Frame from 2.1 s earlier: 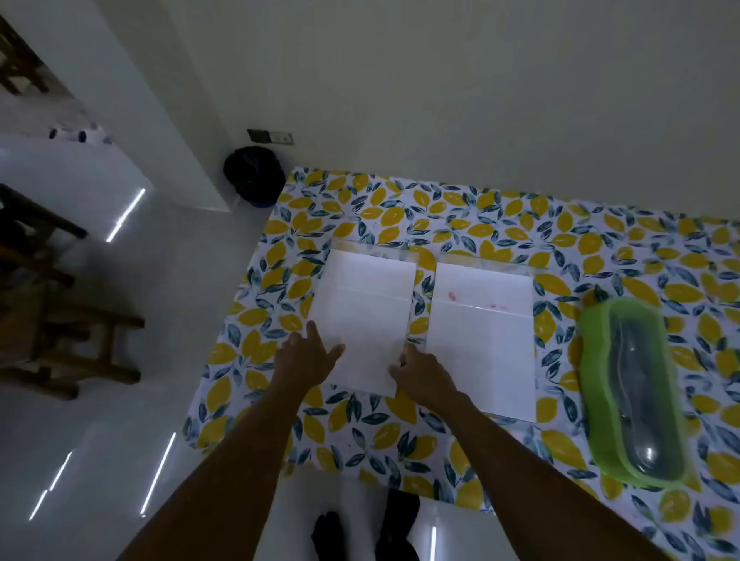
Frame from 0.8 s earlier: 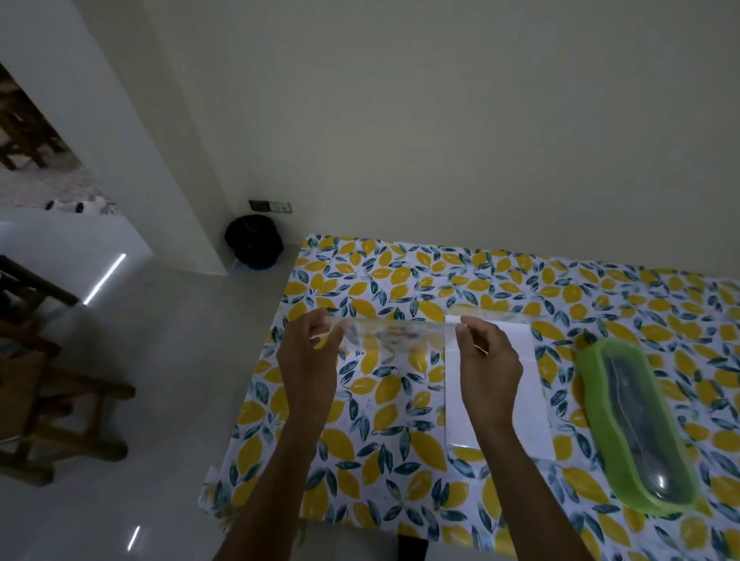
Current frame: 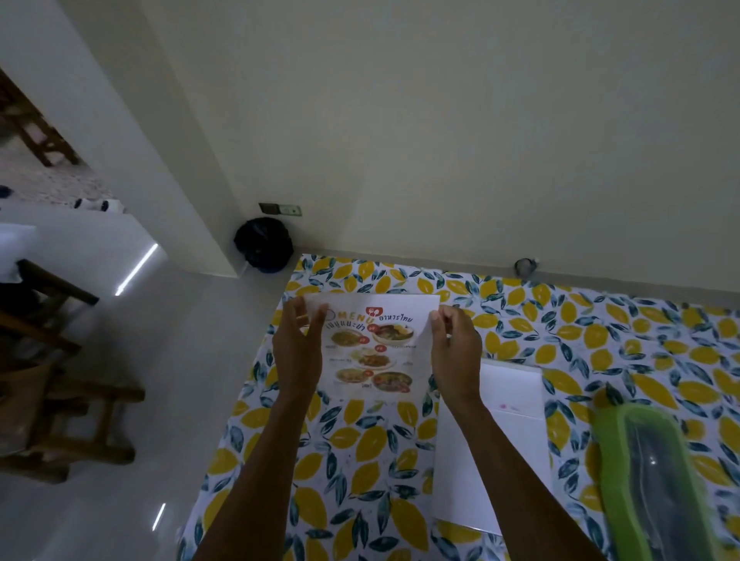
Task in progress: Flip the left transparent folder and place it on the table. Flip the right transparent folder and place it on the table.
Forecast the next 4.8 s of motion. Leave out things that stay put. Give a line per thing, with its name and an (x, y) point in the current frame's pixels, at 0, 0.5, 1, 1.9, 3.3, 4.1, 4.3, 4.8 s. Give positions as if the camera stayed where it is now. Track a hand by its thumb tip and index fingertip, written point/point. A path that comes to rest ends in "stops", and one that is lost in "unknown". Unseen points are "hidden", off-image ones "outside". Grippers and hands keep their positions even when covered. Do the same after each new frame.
Chinese food menu in clear holder: (495, 440) (495, 440) (495, 440) (493, 440) (523, 414) (515, 393) (517, 397) (521, 391)
left hand: (323, 306)/(308, 303) (330, 330)/(318, 338) (326, 408)/(305, 385) (452, 504)/(438, 485) (492, 369)/(475, 360) (487, 337)/(468, 334) (491, 347)/(468, 347) (418, 387)/(395, 375)
right hand: (439, 312)/(435, 317) (435, 334)/(433, 340) (429, 459)/(442, 454) (559, 545)/(564, 549) (647, 396)/(637, 402) (618, 367)/(612, 375) (618, 370)/(619, 363) (557, 403)/(575, 374)

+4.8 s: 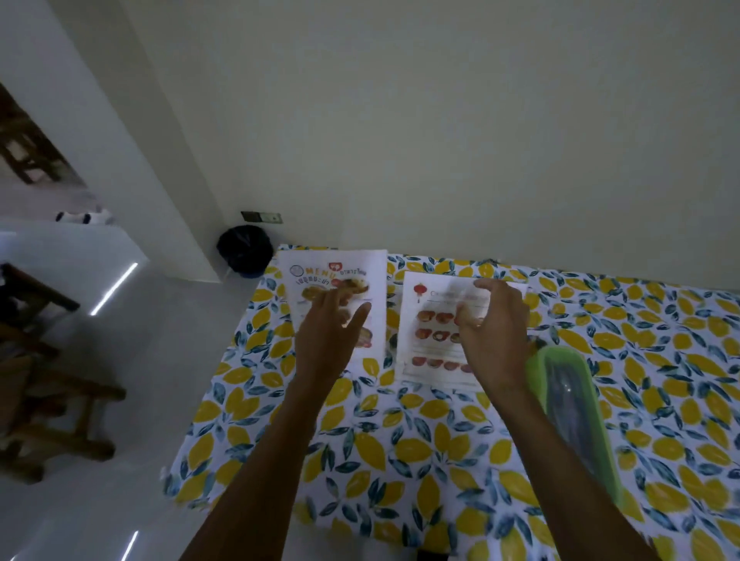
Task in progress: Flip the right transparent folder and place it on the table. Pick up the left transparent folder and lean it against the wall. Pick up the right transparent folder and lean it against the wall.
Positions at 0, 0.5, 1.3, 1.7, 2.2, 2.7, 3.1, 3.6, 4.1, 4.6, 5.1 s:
Thai food menu in clear holder: (336, 310) (336, 310) (336, 310) (336, 297) (301, 225) stops
left hand: (366, 303)/(350, 299) (261, 330)/(246, 328) (315, 329)/(280, 310) (298, 312)/(289, 306) (270, 242)/(263, 240) (276, 231)/(272, 231) (277, 233)/(272, 232) (282, 251)/(267, 238) (290, 251)/(277, 228) (318, 323)/(296, 297) (419, 356)/(389, 314)
right hand: (465, 306)/(477, 285) (345, 327)/(356, 304) (353, 343)/(394, 321) (364, 326)/(387, 313) (338, 249)/(354, 240) (340, 242)/(350, 236) (343, 247)/(351, 239) (323, 255)/(348, 239) (309, 262)/(337, 240) (321, 328)/(352, 289) (468, 379)/(509, 357)

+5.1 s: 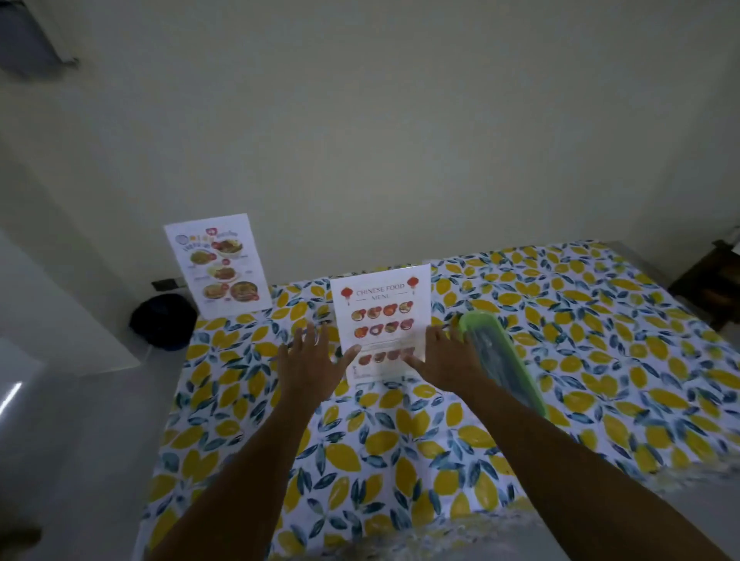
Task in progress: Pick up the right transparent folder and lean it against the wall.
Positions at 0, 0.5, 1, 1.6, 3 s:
Chinese food menu in clear holder: (383, 326) (381, 321) (443, 256) (601, 214) (588, 207)
left hand: (357, 346)/(323, 322) (358, 334)/(331, 321) (420, 266)/(395, 258) (568, 223)/(543, 212) (568, 220)/(553, 210)
right hand: (403, 354)/(432, 328) (418, 323)/(433, 314) (481, 257)/(492, 252) (641, 221)/(659, 217) (615, 213)/(620, 214)

